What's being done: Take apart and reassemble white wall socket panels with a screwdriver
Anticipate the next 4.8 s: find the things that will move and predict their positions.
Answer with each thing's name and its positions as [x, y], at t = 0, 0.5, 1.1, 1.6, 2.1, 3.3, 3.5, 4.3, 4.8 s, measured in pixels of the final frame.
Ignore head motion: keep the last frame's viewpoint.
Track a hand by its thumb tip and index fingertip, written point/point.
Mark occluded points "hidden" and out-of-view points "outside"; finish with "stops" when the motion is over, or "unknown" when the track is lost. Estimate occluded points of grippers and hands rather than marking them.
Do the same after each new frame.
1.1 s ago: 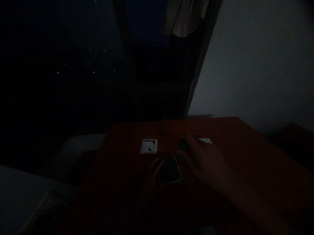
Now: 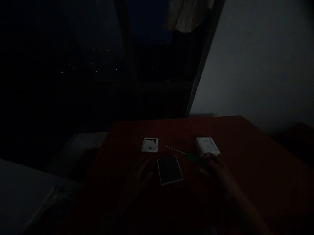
green-handled screwdriver: [191, 157] [189, 173] [195, 173] [192, 173] [191, 173] [190, 172] [190, 161] [188, 155] [184, 153]
left hand: [150, 172]/[150, 159] [132, 178]/[140, 173] [152, 171]/[155, 168] [158, 169]/[163, 168] [159, 170]/[162, 169] [157, 172]/[158, 162] [164, 183]/[159, 159] [166, 182]/[161, 159] [166, 182]/[161, 159]
right hand: [204, 157]/[204, 158] [204, 169]/[194, 171] [205, 174]/[200, 173] [202, 175]/[199, 173] [201, 175]/[198, 174] [203, 181]/[199, 172] [201, 165]/[199, 158] [188, 155]/[186, 151] [178, 155]/[178, 150]

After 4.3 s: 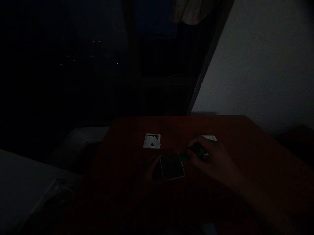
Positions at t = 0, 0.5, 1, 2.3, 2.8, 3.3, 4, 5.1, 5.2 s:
green-handled screwdriver: [191, 152] [187, 150] [171, 151] [171, 147] [171, 147] [172, 148] [171, 148] [168, 147] [168, 147]
left hand: [167, 178]/[162, 155] [167, 178]/[162, 155] [162, 169]/[162, 161] [164, 178]/[161, 156] [162, 170]/[162, 161] stops
right hand: [191, 153]/[189, 149] [181, 152]/[181, 146] [164, 154]/[164, 145] [170, 150]/[166, 141] [169, 152]/[165, 142] [170, 153]/[163, 141] [166, 152]/[166, 141] [163, 149]/[164, 141] [164, 150]/[164, 142]

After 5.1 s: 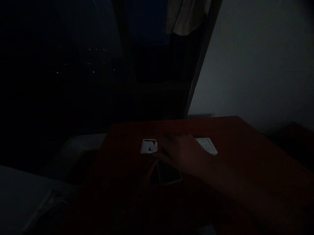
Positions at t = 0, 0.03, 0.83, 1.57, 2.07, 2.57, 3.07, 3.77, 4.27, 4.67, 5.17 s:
right hand: [159, 154]/[160, 146] [160, 155]/[160, 147] [156, 154]/[157, 147] [157, 151]/[159, 143] [161, 160]/[156, 150] [164, 157]/[157, 151] [161, 158]/[151, 149] [159, 153]/[161, 146] [156, 158]/[162, 152] [159, 155]/[159, 145] [161, 156]/[161, 147]

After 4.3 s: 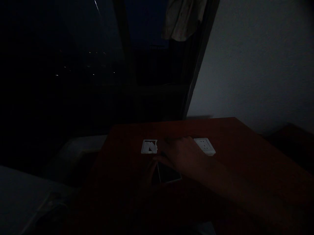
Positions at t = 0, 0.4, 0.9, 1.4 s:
green-handled screwdriver: [162, 155] [163, 154] [163, 155] [176, 148]
right hand: [157, 157]/[162, 151] [160, 154]/[160, 145] [162, 155]/[161, 147] [173, 143]/[176, 146]

